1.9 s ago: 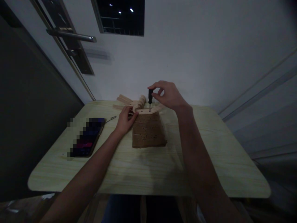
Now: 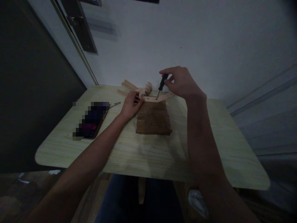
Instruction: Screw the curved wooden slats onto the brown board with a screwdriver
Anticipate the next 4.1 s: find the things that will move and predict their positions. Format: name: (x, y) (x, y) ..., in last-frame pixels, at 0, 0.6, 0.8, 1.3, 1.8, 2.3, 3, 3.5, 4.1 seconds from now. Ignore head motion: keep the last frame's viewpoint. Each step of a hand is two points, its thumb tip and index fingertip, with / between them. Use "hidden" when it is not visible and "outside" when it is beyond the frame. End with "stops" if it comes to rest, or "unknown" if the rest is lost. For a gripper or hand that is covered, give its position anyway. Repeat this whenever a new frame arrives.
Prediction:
right hand: (165, 81)/(158, 76) (154, 81)/(152, 77) (159, 79)/(154, 73) (160, 79)/(158, 74) (161, 81)/(157, 73) (159, 81)/(159, 78) (158, 79)/(158, 77) (162, 80)/(157, 74) (164, 79)/(158, 74)

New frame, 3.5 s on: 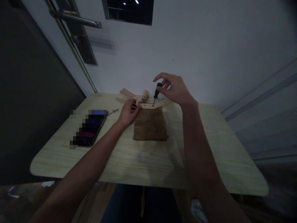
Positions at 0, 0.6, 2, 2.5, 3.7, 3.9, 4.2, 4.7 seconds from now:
right hand: (157, 89)/(153, 83) (159, 88)/(153, 83) (154, 92)/(152, 89) (155, 90)/(152, 89) (155, 91)/(155, 90) (158, 90)/(155, 86) (157, 89)/(155, 89) (161, 92)/(154, 86)

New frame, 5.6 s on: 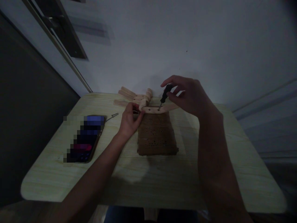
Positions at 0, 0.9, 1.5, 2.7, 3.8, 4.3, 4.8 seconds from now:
left hand: (144, 111)/(139, 110) (145, 111)/(140, 104) stops
right hand: (168, 94)/(161, 89) (168, 92)/(161, 86) (164, 92)/(160, 86) (161, 90)/(156, 83) (164, 89)/(157, 84) (164, 89)/(158, 83) (165, 92)/(158, 85)

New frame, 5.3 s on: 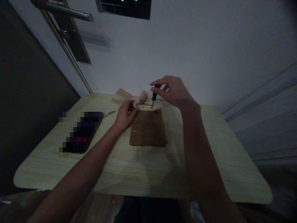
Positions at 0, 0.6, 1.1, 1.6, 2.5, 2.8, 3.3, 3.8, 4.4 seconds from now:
left hand: (139, 108)/(136, 103) (139, 108)/(136, 103) (139, 108)/(136, 103) (139, 108)/(137, 102) (139, 108)/(135, 104) (138, 107)/(133, 105) (129, 108)/(132, 107) (134, 108)/(136, 106) (135, 109)/(137, 106)

